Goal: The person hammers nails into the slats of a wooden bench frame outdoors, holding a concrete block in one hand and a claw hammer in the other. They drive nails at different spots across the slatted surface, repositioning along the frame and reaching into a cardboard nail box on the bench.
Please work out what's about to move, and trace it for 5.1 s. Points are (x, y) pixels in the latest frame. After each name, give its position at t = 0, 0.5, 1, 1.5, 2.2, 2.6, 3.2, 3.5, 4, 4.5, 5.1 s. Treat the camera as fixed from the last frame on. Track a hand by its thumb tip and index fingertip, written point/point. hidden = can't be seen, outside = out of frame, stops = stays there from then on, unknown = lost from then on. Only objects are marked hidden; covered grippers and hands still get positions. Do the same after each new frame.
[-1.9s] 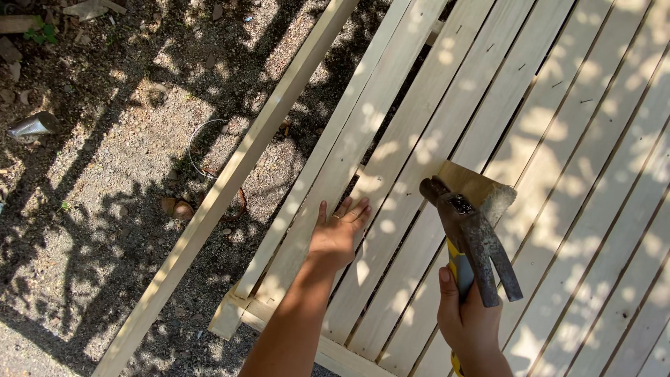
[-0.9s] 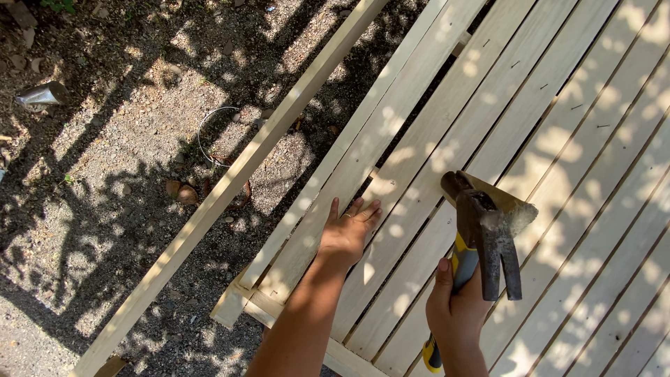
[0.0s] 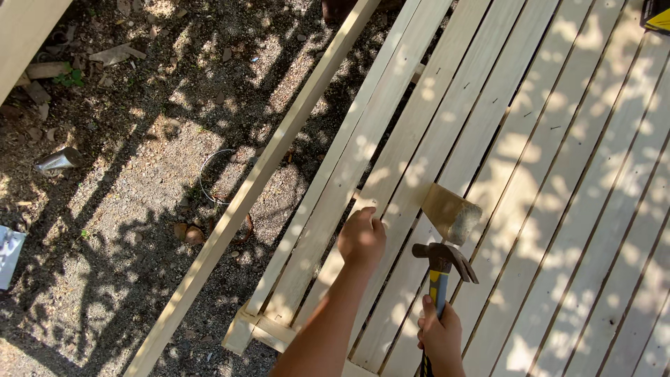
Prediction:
claw hammer with yellow and grey handle: (437, 295) (452, 295) (430, 311) outside (433, 350) (422, 339) (418, 367) (410, 364) (388, 272) (394, 242) (425, 252)
tapered wedge-shaped block: (450, 213) (405, 235) (360, 280) (410, 254) (408, 251) (408, 253) (412, 261) (412, 271) stops
left hand: (378, 219)/(373, 205) (414, 242)/(407, 214) (366, 272)/(371, 256) (397, 233)/(416, 240) (393, 225)/(412, 228) (392, 223)/(414, 226) (394, 224)/(415, 231) (335, 215)/(336, 208) (335, 217)/(339, 185) (325, 210)/(325, 181) (324, 201)/(324, 175)
right hand: (426, 295)/(423, 312) (445, 286)/(433, 299) (419, 302)/(411, 317) (434, 362)/(440, 357) (414, 360)/(414, 358) (403, 349)/(403, 351) (395, 366)/(391, 368) (383, 357)/(388, 357) (375, 269)/(375, 279) (387, 226)/(389, 238) (411, 249)/(408, 259)

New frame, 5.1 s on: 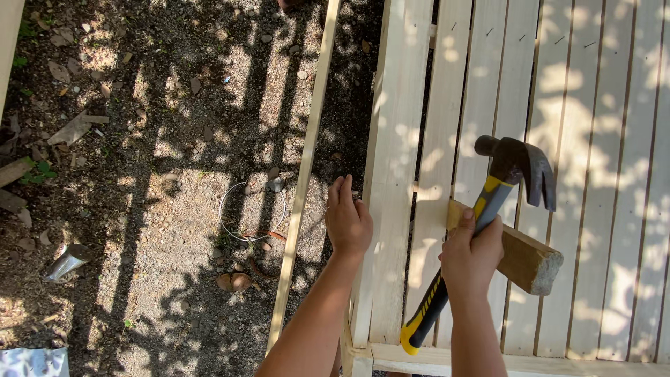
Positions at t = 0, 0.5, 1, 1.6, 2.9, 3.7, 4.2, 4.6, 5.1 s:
claw hammer with yellow and grey handle: (481, 215) (465, 247) (546, 283) outside outside outside outside (619, 252) (587, 221)
tapered wedge-shaped block: (510, 251) (510, 251) (523, 247) (534, 312) outside outside (561, 245) (497, 234) (559, 116)
left hand: (357, 200)/(346, 175) (369, 212)/(362, 186) (482, 200)/(480, 215) (416, 197)/(424, 220) (528, 220)/(507, 240) (513, 203)/(501, 217) (447, 189)/(459, 192) (423, 212)/(433, 217) (474, 127)/(482, 145)
right hand: (466, 217)/(464, 227) (453, 240)/(447, 254) (522, 279)/(519, 289) (637, 247)/(639, 242) outside/(668, 333) outside outside (582, 265)/(576, 259) (547, 229)/(549, 221)

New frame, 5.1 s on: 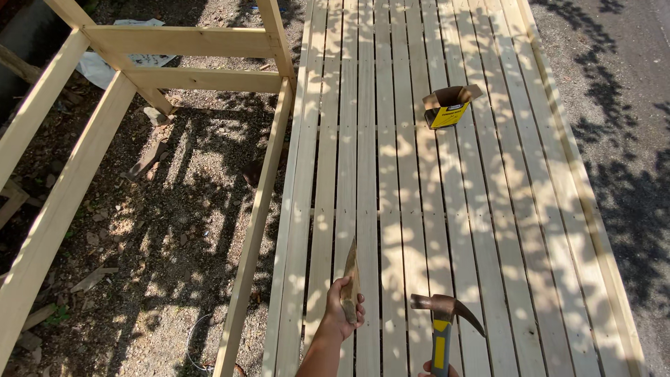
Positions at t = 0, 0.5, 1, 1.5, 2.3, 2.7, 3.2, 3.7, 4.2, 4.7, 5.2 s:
claw hammer with yellow and grey handle: (441, 346) (394, 317) (400, 319) (372, 311) (389, 317) (363, 272) (368, 252) stops
tapered wedge-shaped block: (350, 283) (328, 268) (339, 252) (340, 251) (340, 250) (325, 226) (330, 214) stops
left hand: (346, 275)/(357, 287) (335, 261)/(341, 278) (333, 239)/(352, 248) (336, 241)/(354, 245) (339, 246)/(355, 248) (328, 208)/(344, 228) (312, 246)/(305, 240) (324, 274)/(314, 251) (324, 280)/(322, 259) (329, 284)/(327, 263) (331, 282)/(328, 260)
right hand: (413, 354)/(420, 346) (378, 344)/(386, 331) (388, 318)/(398, 311) (366, 312)/(376, 304) (383, 313)/(391, 314) (369, 290)/(373, 306) (373, 262)/(384, 265) (362, 266)/(364, 251) (359, 276)/(362, 258) (364, 281)/(368, 263) (368, 279)/(371, 261)

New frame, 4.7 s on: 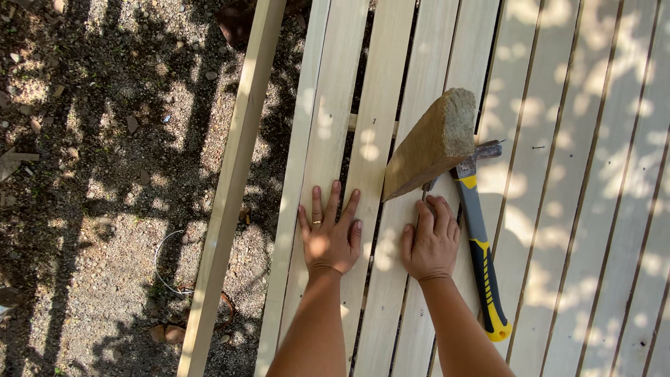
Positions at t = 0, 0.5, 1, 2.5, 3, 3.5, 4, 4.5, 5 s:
claw hammer with yellow and grey handle: (475, 224) (475, 224) (475, 224) (464, 145) (432, 46) (396, 67) (399, 76) stops
tapered wedge-shaped block: (431, 143) (431, 143) (431, 143) (431, 143) (431, 143) (327, 87) (219, 112) (276, 100) (302, 129)
left hand: (356, 221)/(357, 191) (360, 220)/(360, 189) (356, 203)/(353, 172) (341, 149)/(291, 117) (307, 135)/(244, 107) (342, 95)/(323, 100) (250, 116)/(216, 110) (296, 108)/(270, 100) (312, 133)/(284, 125)
right hand: (410, 226)/(420, 202) (414, 224)/(424, 200) (410, 208)/(420, 184) (385, 117)/(387, 107) (350, 44)/(364, 58) (369, 76)/(381, 70) (376, 87)/(389, 84) (378, 91)/(390, 87) (371, 91)/(385, 87)

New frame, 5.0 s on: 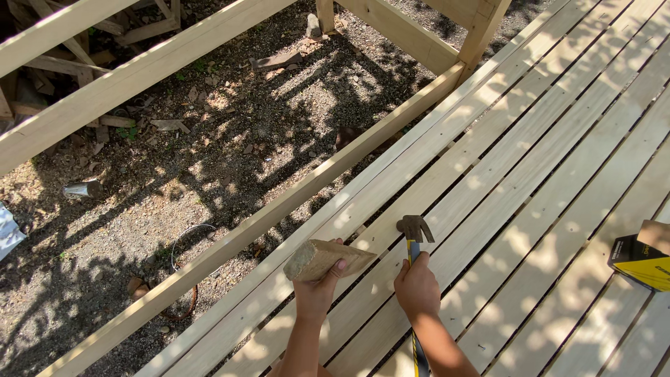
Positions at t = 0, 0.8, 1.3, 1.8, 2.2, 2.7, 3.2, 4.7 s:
claw hammer with yellow and grey handle: (415, 264) (411, 254) (410, 250) (420, 264) (411, 268) (411, 256) (398, 242) (403, 262)
tapered wedge-shaped block: (328, 260) (338, 271) (339, 289) (356, 258) (356, 260) (357, 257) (355, 255) (331, 304)
left hand: (343, 261)/(331, 244) (357, 260)/(347, 243) (362, 272)/(357, 264) (373, 251)/(361, 247) (373, 249)/(362, 246) (368, 250)/(358, 248) (368, 255)/(359, 247) (354, 294)/(345, 276)
right hand: (405, 261)/(417, 265) (402, 250)/(413, 254) (400, 247)/(413, 247) (409, 275)/(416, 265) (407, 268)/(414, 258) (405, 265)/(413, 262) (387, 245)/(397, 240) (393, 256)/(400, 265)

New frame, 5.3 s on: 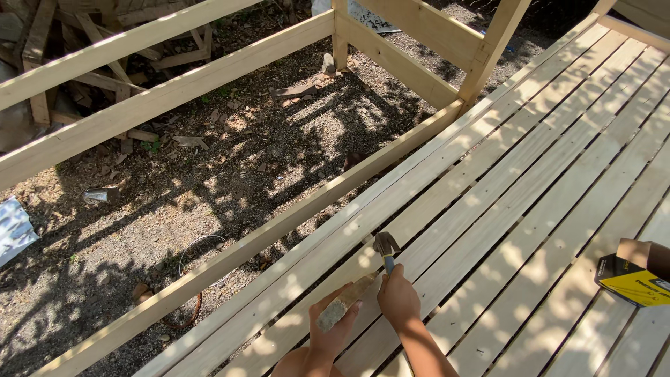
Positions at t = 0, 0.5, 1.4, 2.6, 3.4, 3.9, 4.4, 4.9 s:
claw hammer with yellow and grey handle: (392, 274) (406, 291) (416, 296) (448, 321) (453, 298) (452, 289) (458, 274) (459, 310)
tapered wedge-shaped block: (345, 303) (351, 300) (374, 300) (358, 294) (389, 274) (389, 275) (386, 277) (358, 312)
left hand: (358, 302)/(351, 284) (362, 301)/(356, 285) (381, 300)/(371, 278) (367, 298)/(353, 284) (398, 290)/(393, 286) (396, 293)/(390, 289) (393, 296)/(385, 290) (376, 321)/(371, 316)
right hand: (385, 275)/(393, 275) (398, 292)/(409, 296) (406, 296)/(419, 300) (438, 316)/(441, 326) (445, 311)/(458, 304) (449, 309)/(465, 305) (447, 297)/(461, 292) (444, 307)/(449, 311)

